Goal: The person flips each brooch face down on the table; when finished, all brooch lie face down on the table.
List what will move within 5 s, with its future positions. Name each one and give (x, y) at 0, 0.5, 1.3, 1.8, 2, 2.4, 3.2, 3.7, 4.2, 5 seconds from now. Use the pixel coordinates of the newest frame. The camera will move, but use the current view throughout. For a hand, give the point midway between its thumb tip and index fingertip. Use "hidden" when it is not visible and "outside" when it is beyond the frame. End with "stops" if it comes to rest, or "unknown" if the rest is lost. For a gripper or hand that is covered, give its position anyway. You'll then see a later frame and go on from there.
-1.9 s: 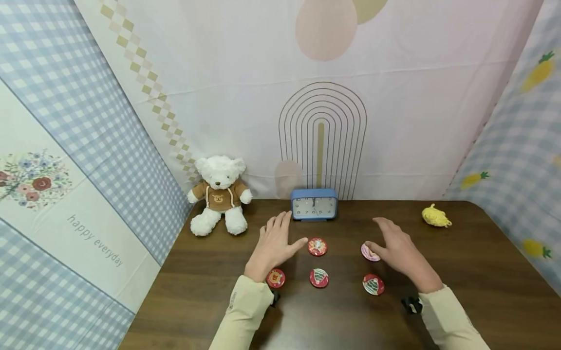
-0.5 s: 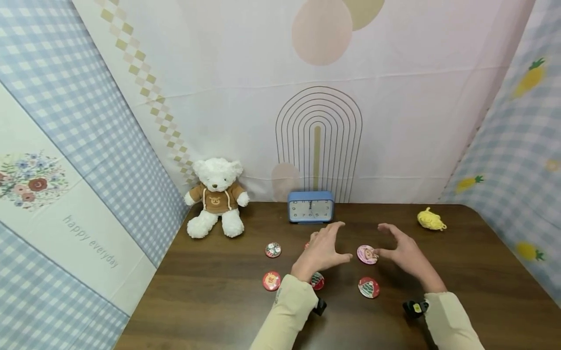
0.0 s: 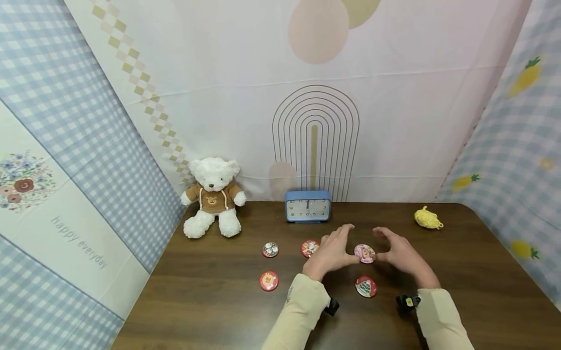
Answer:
left hand: (359, 241) (363, 247) (363, 252) (367, 256) (367, 257) (363, 257) (363, 252) (362, 246) (360, 246) (365, 253)
right hand: (375, 243) (374, 250) (371, 254) (370, 254) (370, 255) (369, 258) (368, 250) (370, 245) (371, 249) (370, 250)

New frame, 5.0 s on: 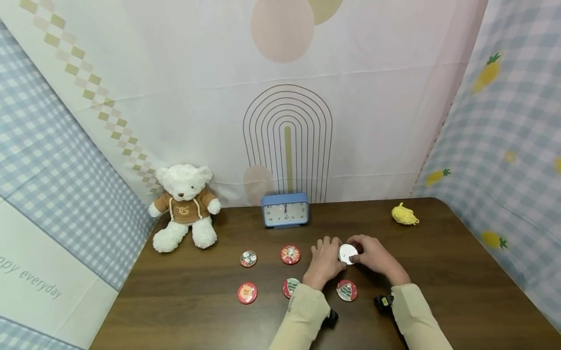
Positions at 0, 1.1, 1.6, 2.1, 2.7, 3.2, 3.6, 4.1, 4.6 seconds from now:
left hand: (346, 255) (344, 249) (333, 234) (314, 225) (293, 228) (287, 240) (287, 248) (289, 256) (289, 260)
right hand: (351, 251) (353, 241) (341, 230) (324, 224) (311, 230) (300, 241) (297, 246) (297, 254) (296, 257)

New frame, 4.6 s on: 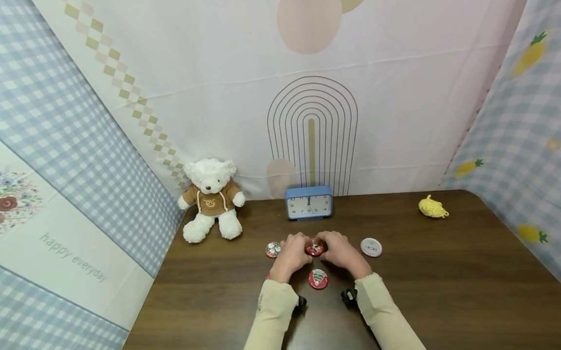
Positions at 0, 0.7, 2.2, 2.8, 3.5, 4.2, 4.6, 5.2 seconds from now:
left hand: (314, 253) (313, 249) (311, 247) (309, 241) (314, 243) (315, 244) (315, 244) (311, 233)
right hand: (320, 250) (323, 245) (322, 245) (321, 243) (323, 241) (322, 242) (322, 243) (317, 235)

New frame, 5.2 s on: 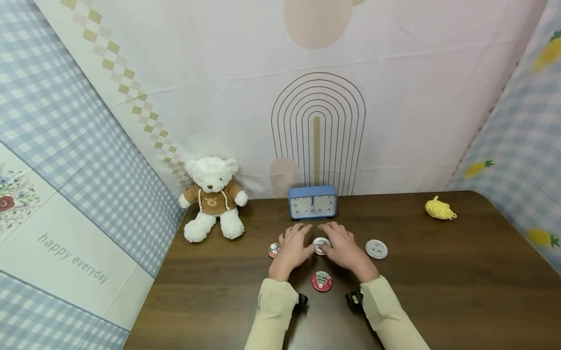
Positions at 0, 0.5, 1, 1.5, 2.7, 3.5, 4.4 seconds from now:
left hand: (315, 234) (300, 230) (288, 231) (272, 237) (273, 250) stops
right hand: (321, 236) (313, 232) (295, 233) (282, 239) (281, 252) stops

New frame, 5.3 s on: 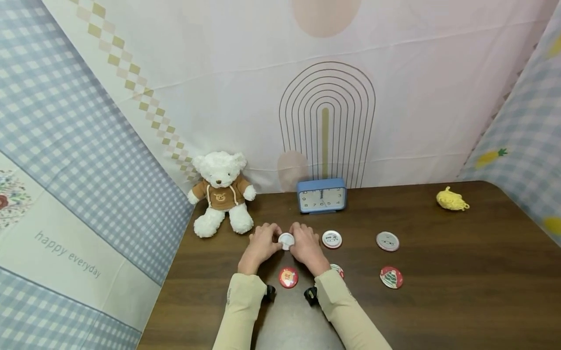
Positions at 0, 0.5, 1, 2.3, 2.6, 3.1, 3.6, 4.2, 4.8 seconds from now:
left hand: (283, 240) (284, 242) (284, 240) (280, 251) (282, 262) (283, 275) stops
right hand: (294, 241) (293, 243) (292, 242) (295, 244) (296, 259) (295, 275) (295, 279) (294, 276) (295, 270)

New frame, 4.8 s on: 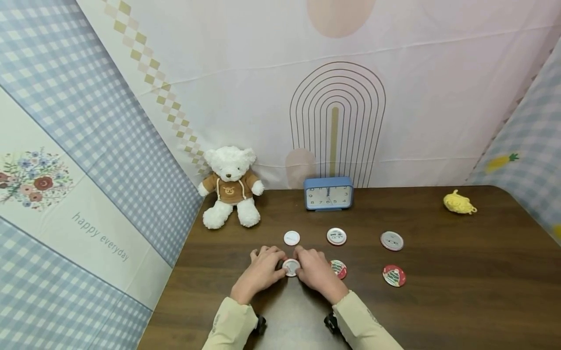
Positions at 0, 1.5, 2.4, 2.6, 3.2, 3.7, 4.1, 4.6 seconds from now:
left hand: (289, 267) (290, 265) (294, 251) (296, 250) (314, 253) (325, 259) (331, 266) (333, 271)
right hand: (299, 264) (300, 266) (304, 248) (309, 247) (328, 253) (340, 262) (342, 270) (342, 272)

